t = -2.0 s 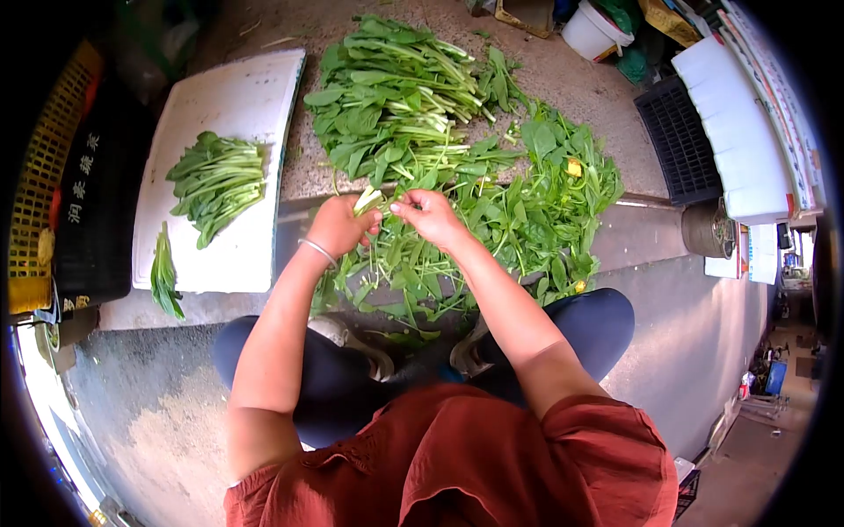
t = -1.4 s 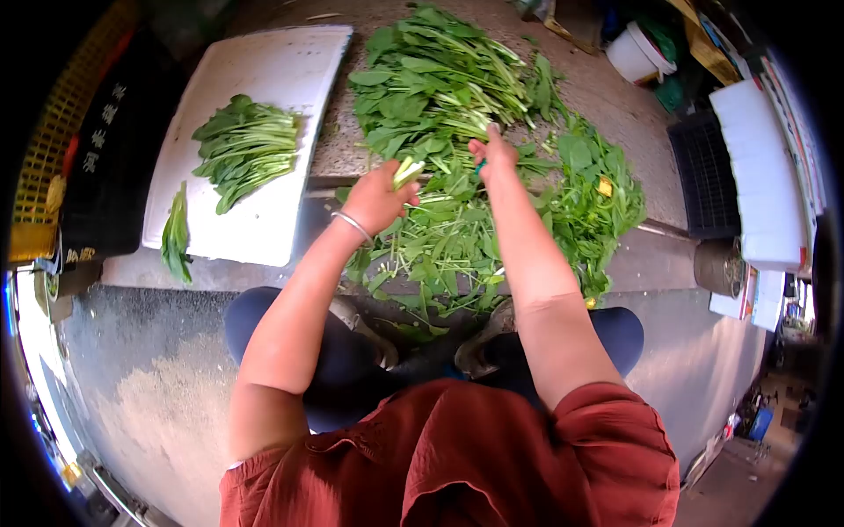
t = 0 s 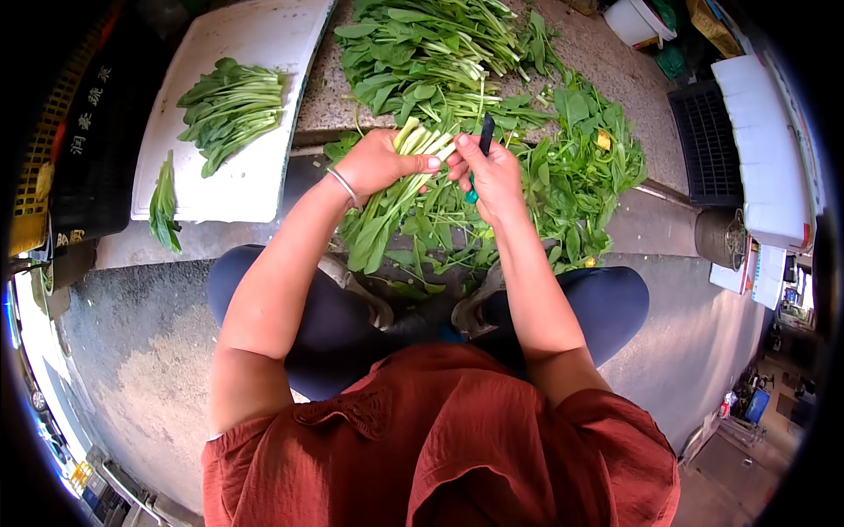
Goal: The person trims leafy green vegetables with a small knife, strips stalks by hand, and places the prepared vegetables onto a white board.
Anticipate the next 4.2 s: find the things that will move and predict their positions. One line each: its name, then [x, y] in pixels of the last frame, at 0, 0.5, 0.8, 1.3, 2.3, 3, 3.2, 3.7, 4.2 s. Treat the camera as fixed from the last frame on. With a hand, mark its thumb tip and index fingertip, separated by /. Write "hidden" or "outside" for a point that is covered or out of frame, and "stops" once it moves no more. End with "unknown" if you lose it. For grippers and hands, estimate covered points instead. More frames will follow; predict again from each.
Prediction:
bunch of leafy greens: [393, 191] [390, 193] [391, 193] [370, 130] [412, 147] [400, 171] [394, 177] [380, 157] [392, 134]
small knife with green handle: [481, 152] [468, 183] [473, 169] [484, 160] [506, 141] [449, 152] [441, 159] [489, 125] [494, 125]
leafy green stalk: hidden hidden hidden hidden hidden hidden hidden [440, 94] [421, 88]
left hand: [440, 163]/[441, 152] [437, 166]/[439, 160] [442, 169]/[442, 161] [394, 136]/[380, 126] [433, 154]/[438, 128] [434, 166]/[426, 154] [420, 179]/[411, 169] [412, 161]/[404, 149] [408, 146]/[404, 136]
right hand: [456, 139]/[453, 145] [464, 155]/[443, 149] [452, 162]/[443, 156] [467, 159]/[472, 159] [467, 148]/[476, 137] [448, 158]/[441, 144] [438, 162]/[429, 152] [472, 94]/[472, 102] [468, 114]/[475, 113]

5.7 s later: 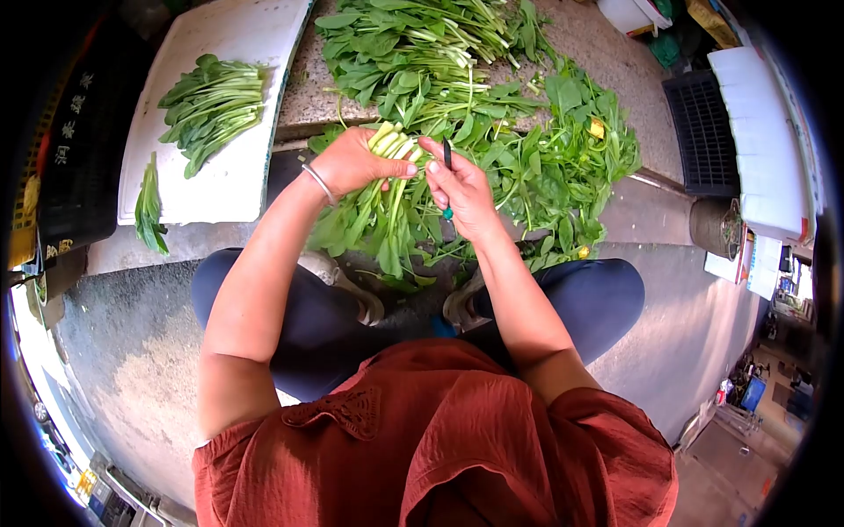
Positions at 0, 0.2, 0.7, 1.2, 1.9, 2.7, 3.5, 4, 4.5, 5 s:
bunch of leafy greens: [378, 191] [375, 189] [360, 181] [372, 139] [377, 146] [369, 198] [354, 179] [360, 180] [361, 180] [383, 129]
small knife with green handle: [447, 171] [448, 162] hidden hidden [453, 159] [435, 192] [460, 141] [471, 120] [490, 124] [516, 132]
leafy green stalk: hidden hidden hidden [433, 125] [408, 176] [389, 197] hidden hidden hidden hidden
leafy green stalk: hidden hidden hidden hidden hidden hidden hidden hidden [426, 64] [427, 104]
left hand: [416, 171]/[413, 158] [414, 170]/[408, 164] [389, 163]/[380, 155] [394, 152]/[381, 141] [399, 161]/[387, 145] [413, 166]/[410, 159] [394, 138]/[384, 138] [400, 140]/[394, 141] [402, 145]/[397, 141] [398, 133]/[393, 116]
right hand: [431, 161]/[419, 151] [421, 159]/[418, 155] [450, 130]/[454, 138] [453, 104]/[459, 116] [431, 154]/[430, 155] [427, 161]/[407, 161] [456, 73]/[461, 77] [448, 95]/[457, 97] [470, 69]/[471, 80] [484, 125]/[487, 115]

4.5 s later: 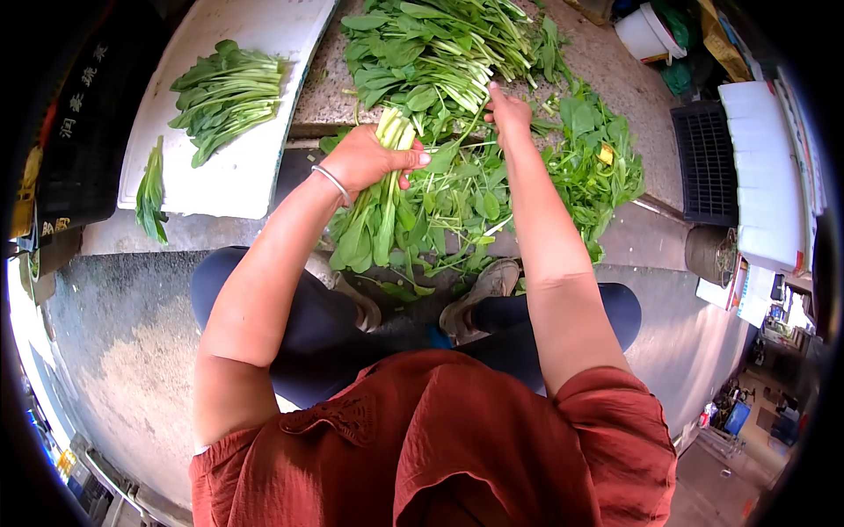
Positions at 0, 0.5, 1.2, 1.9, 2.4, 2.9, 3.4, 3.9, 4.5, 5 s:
bunch of leafy greens: [380, 190] [409, 141] [405, 171] [394, 146] [388, 140] [391, 141] [389, 135] [396, 173] [391, 197] [387, 200]
small knife with green handle: [509, 145] [537, 157] [461, 203] [482, 135] [487, 110] [497, 129] [510, 154] [473, 171] [463, 205] [469, 167]
leafy green stalk: [448, 76] [453, 120] [433, 169] hidden hidden hidden hidden hidden hidden hidden
leafy green stalk: hidden hidden hidden [441, 85] [438, 84] [441, 91] [437, 158] [420, 173] hidden hidden
left hand: [426, 158]/[420, 154] [423, 146]/[421, 129] [440, 170]/[424, 160] [417, 154]/[399, 137] [417, 148]/[402, 140] [415, 156]/[401, 141] [411, 152]/[399, 137] [423, 175]/[414, 162] [429, 175]/[424, 163] [425, 180]/[417, 167]
right hand: [492, 86]/[491, 97] [507, 147]/[511, 137] [465, 165]/[444, 167] [481, 86]/[482, 99] [476, 85]/[478, 89] [481, 106]/[484, 106] [483, 146]/[483, 139] [450, 162]/[442, 157] [453, 171]/[437, 151] [442, 158]/[438, 152]

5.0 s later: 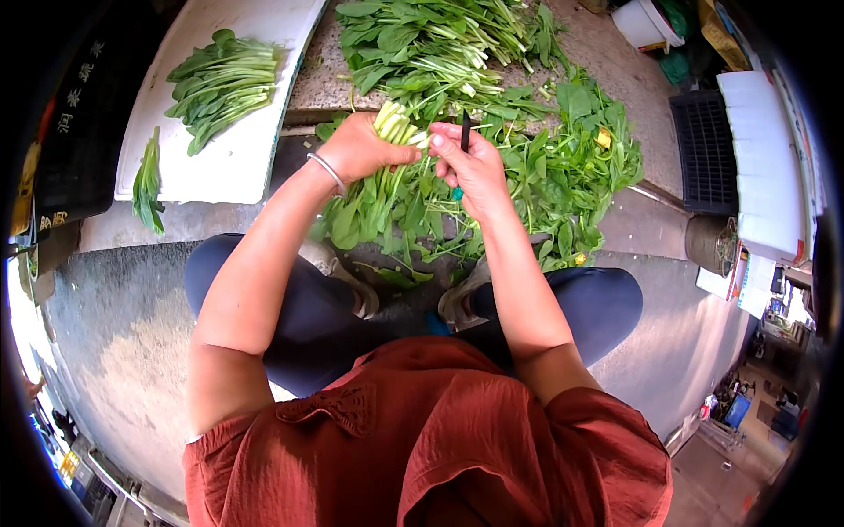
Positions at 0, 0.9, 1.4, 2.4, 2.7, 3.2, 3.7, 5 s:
bunch of leafy greens: [381, 178] [386, 136] [386, 139] [322, 139] [395, 139] [387, 141] [387, 138] [389, 175]
small knife with green handle: [464, 145] [412, 139] [432, 143] [459, 120] [457, 158] [447, 179] hidden [467, 182]
left hand: [419, 157]/[411, 145] [397, 149]/[384, 132] [390, 152]/[376, 136] [389, 126]/[392, 108] [411, 151]/[403, 137] [400, 155]/[390, 140] [403, 153]/[392, 136] [420, 159]/[418, 139]
right hand: [437, 136]/[433, 131] [411, 144]/[413, 118] [427, 148]/[426, 129] [436, 126]/[441, 122] [445, 138]/[437, 139] [440, 151]/[423, 145] [463, 82]/[469, 86] [464, 154]/[445, 136]

